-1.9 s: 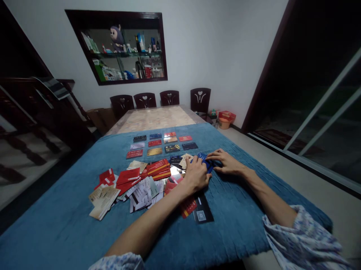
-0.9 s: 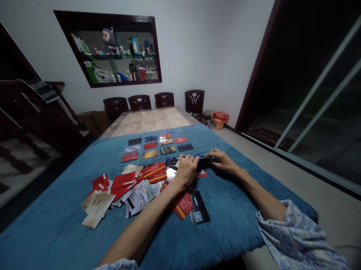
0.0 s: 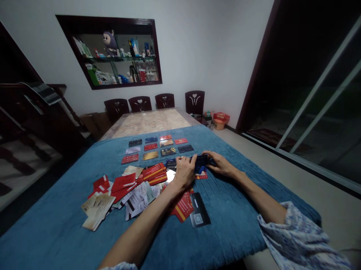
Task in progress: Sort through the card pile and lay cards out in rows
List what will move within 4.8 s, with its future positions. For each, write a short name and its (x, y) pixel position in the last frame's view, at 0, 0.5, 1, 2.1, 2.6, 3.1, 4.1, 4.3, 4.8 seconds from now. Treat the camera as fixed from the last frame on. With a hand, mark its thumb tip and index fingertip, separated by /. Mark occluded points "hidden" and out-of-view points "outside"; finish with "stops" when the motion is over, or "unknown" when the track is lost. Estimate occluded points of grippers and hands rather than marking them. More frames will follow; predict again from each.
stack of blue cards: (201, 160) (200, 159) (198, 159) (184, 159) (169, 157) (158, 152) (151, 142) stops
left hand: (189, 167)/(196, 155) (189, 168)/(194, 154) (190, 167)/(192, 155) (177, 167)/(178, 161) (161, 165)/(164, 158) (152, 159)/(155, 153) (146, 148)/(148, 144) (146, 146)/(148, 143) (146, 144)/(148, 142)
right hand: (207, 166)/(201, 156) (206, 165)/(201, 154) (205, 164)/(199, 153) (191, 165)/(187, 156) (176, 162)/(172, 154) (167, 157)/(164, 151) (158, 146)/(157, 142) (157, 144)/(156, 141) (156, 143)/(155, 140)

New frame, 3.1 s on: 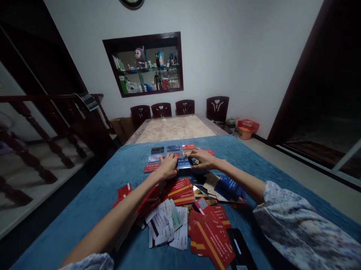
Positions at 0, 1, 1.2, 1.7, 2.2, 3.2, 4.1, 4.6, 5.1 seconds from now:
stack of blue cards: (183, 163) (175, 150) stops
left hand: (176, 169)/(179, 163) (169, 155)/(171, 151) (168, 153)/(170, 150) (168, 151)/(170, 149) (169, 152)/(171, 150) (168, 153)/(171, 152) (167, 151)/(170, 149) (166, 158)/(170, 160) (168, 169)/(173, 170)
right hand: (192, 169)/(188, 161) (181, 155)/(180, 150) (180, 152)/(179, 149) (179, 151)/(177, 147) (179, 151)/(178, 148) (181, 150)/(179, 148) (180, 147)/(178, 147) (183, 152)/(183, 155) (187, 164)/(187, 166)

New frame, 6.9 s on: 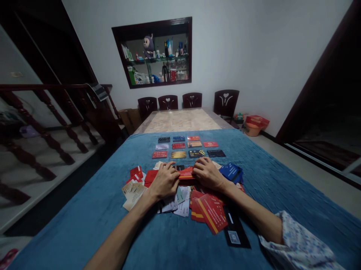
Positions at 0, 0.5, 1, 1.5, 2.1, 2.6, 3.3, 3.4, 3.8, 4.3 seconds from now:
stack of red cards with gold stripes: (186, 174) (186, 170) (185, 168) (186, 168) (185, 168) (185, 169) (183, 165) (182, 164) (182, 160) (179, 153)
left hand: (178, 180)/(181, 179) (176, 178)/(181, 177) (173, 174)/(182, 165) (172, 176)/(182, 166) (174, 175)/(182, 163) (176, 177)/(180, 162) (174, 172)/(178, 161) (174, 170)/(177, 161) (173, 167)/(177, 160) (170, 159)/(175, 154)
right hand: (193, 172)/(194, 176) (194, 174)/(192, 176) (194, 170)/(189, 165) (194, 170)/(188, 166) (194, 172)/(187, 162) (193, 174)/(187, 160) (190, 171)/(185, 158) (190, 170)/(185, 158) (189, 166)/(185, 156) (185, 159)/(185, 153)

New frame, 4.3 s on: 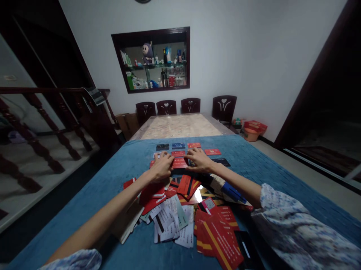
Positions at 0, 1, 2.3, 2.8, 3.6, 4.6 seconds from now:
stack of red cards with gold stripes: (179, 163) (179, 153) stops
left hand: (169, 169)/(174, 163) (172, 158)/(175, 156) (171, 159)/(173, 156) (170, 159)/(173, 154) (161, 168)/(167, 163) (148, 192)/(157, 190)
right hand: (186, 169)/(186, 163) (185, 157)/(185, 154) (183, 155)/(183, 153) (185, 155)/(183, 152) (182, 158)/(181, 160) (158, 203)/(159, 193)

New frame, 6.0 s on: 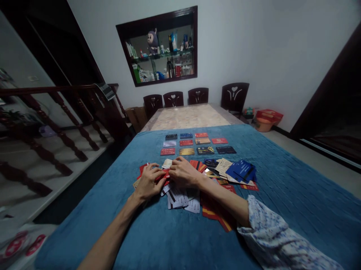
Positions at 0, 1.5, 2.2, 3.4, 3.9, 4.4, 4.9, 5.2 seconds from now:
stack of red cards: (166, 174) (163, 166) (166, 164) (198, 151) (210, 145) (217, 140) (220, 137) (221, 137)
left hand: (165, 177)/(168, 175) (156, 171)/(162, 162) (160, 172)/(162, 159) (190, 158)/(193, 150) (202, 151)/(205, 145) (211, 145)/(211, 141) (214, 142)/(214, 140) (213, 142)/(214, 141)
right hand: (171, 176)/(171, 177) (174, 168)/(166, 160) (175, 167)/(168, 156) (205, 157)/(201, 148) (216, 150)/(212, 144) (222, 144)/(218, 139) (225, 141)/(222, 138) (226, 142)/(222, 139)

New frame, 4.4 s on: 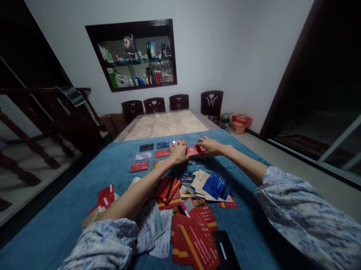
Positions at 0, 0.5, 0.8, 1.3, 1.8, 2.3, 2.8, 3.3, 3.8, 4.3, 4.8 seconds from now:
left hand: (189, 157)/(188, 151) (192, 152)/(192, 149) (192, 152)/(192, 150) (192, 153)/(193, 151) (192, 151)/(193, 150) (192, 152)/(196, 150) (192, 161)/(199, 156) (200, 172)/(204, 167) (202, 189)/(213, 181) (218, 197)/(218, 190) (220, 197)/(216, 192)
right hand: (200, 154)/(196, 149) (204, 150)/(201, 147) (204, 151)/(201, 147) (205, 151)/(202, 149) (205, 151)/(202, 149) (206, 150)/(203, 145) (212, 155)/(207, 153) (217, 168)/(212, 166) (224, 179)/(217, 175) (224, 184)/(216, 176) (226, 192)/(220, 184)

